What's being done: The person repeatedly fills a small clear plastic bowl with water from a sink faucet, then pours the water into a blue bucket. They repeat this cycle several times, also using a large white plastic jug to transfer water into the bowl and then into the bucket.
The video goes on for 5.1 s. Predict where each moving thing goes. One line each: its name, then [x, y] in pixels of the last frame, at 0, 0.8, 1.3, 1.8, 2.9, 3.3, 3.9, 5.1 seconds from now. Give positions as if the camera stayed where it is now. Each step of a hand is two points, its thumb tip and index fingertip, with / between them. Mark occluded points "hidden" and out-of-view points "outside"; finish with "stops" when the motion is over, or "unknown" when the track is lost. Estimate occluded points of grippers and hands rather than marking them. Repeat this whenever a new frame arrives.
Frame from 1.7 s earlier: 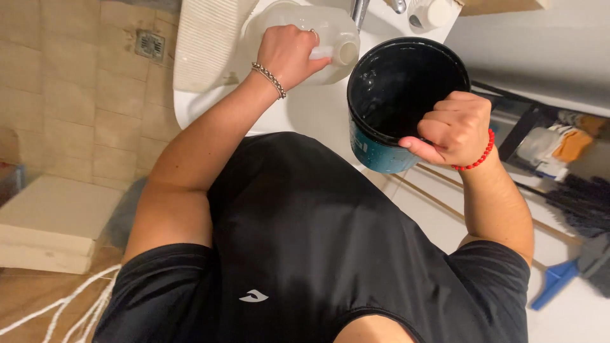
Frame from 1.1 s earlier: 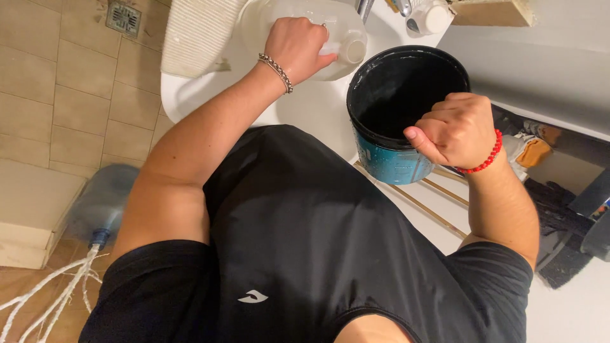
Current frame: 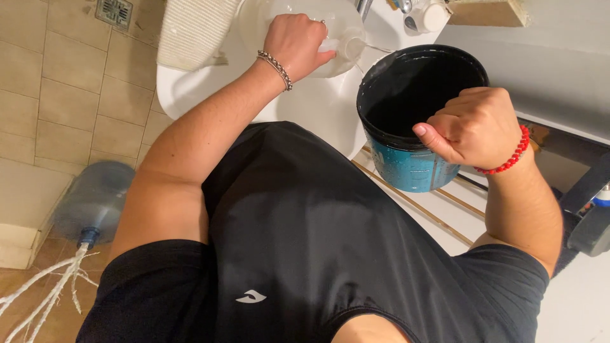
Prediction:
blue bucket with black interior: [420, 115] [438, 125] [448, 129] [455, 134] [464, 138] [466, 140] [470, 141] [472, 136]
right hand: [418, 125]/[451, 138] [436, 134]/[466, 148] [444, 137]/[480, 152] [449, 140]/[486, 156] [458, 140]/[502, 158] [457, 140]/[505, 156] [456, 139]/[510, 155] [440, 128]/[497, 140]

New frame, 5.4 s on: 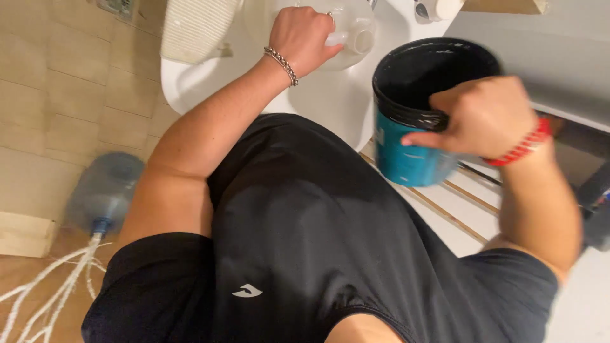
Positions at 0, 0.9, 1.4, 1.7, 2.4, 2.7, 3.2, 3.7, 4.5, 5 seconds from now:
large translucent white plastic jug: [315, 29] [323, 36] [254, 45] outside outside outside outside stops
blue bucket with black interior: [429, 110] [352, 43] [358, 43] stops
left hand: [341, 45]/[315, 45] [320, 52]/[302, 44] [244, 46]/[226, 45] outside outside outside outside outside stops
right hand: [406, 141]/[458, 121] [313, 63]/[333, 66] [279, 43]/[278, 54] [276, 33]/[272, 41] [270, 39]/[275, 48] [272, 49]/[274, 54] [284, 62]/[282, 72] [312, 75]/[305, 81] [345, 70]/[342, 68] [345, 70]/[340, 68]

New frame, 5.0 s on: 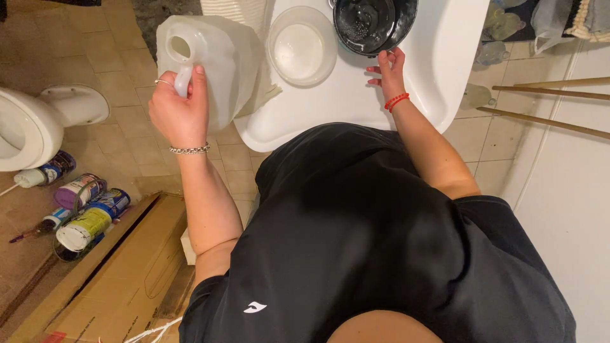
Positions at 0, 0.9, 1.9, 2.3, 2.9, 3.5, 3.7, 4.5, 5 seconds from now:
large translucent white plastic jug: [209, 70] [207, 70] [206, 69] [209, 70] [258, 79] [300, 60] [298, 62] [303, 61] [303, 61]
blue bucket with black interior: [375, 21] [375, 21] [375, 21] [375, 21] [388, 48] [421, 80] [407, 71] [386, 63] [395, 65]
left hand: [197, 69]/[190, 95] [197, 68]/[189, 94] [197, 68]/[188, 94] [196, 71]/[188, 99] [269, 82]/[244, 104] [326, 70]/[304, 85] [327, 66]/[306, 84] [339, 59]/[321, 73] [340, 59]/[323, 72]
right hand: [384, 50]/[391, 46] [383, 48]/[390, 46] [383, 48]/[389, 46] [367, 55]/[383, 38] [390, 67]/[397, 68] [427, 102]/[478, 106] [413, 97]/[476, 93] [378, 98]/[432, 75] [384, 102]/[442, 77]

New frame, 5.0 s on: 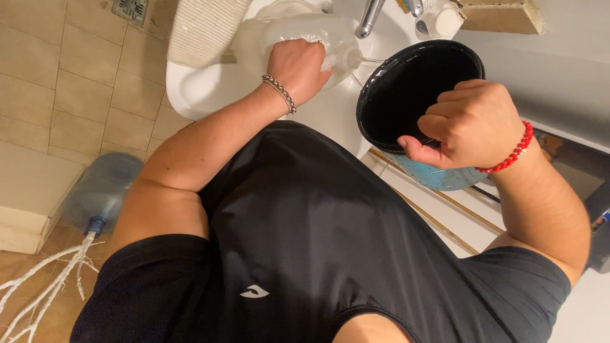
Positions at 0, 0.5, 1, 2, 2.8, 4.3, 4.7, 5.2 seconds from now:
large translucent white plastic jug: [295, 50] [296, 52] [296, 54] [313, 53] [326, 99] [330, 119] [305, 97] [300, 79]
blue bucket with black interior: [424, 113] [434, 114] [433, 117] [379, 105] [343, 42] hidden [400, 61] [400, 61]
left hand: [328, 71]/[310, 72] [330, 72]/[311, 73] [329, 72]/[309, 76] [325, 73]/[295, 74] [325, 108]/[302, 109] [319, 128]/[316, 123] [294, 103]/[291, 99] [291, 81]/[288, 78]
right hand: [403, 135]/[450, 139] [409, 135]/[458, 139] [407, 137]/[456, 141] [360, 124]/[388, 115] [313, 79]/[329, 71] [315, 182]/[318, 183] [301, 177]/[304, 178] [299, 176]/[302, 176]

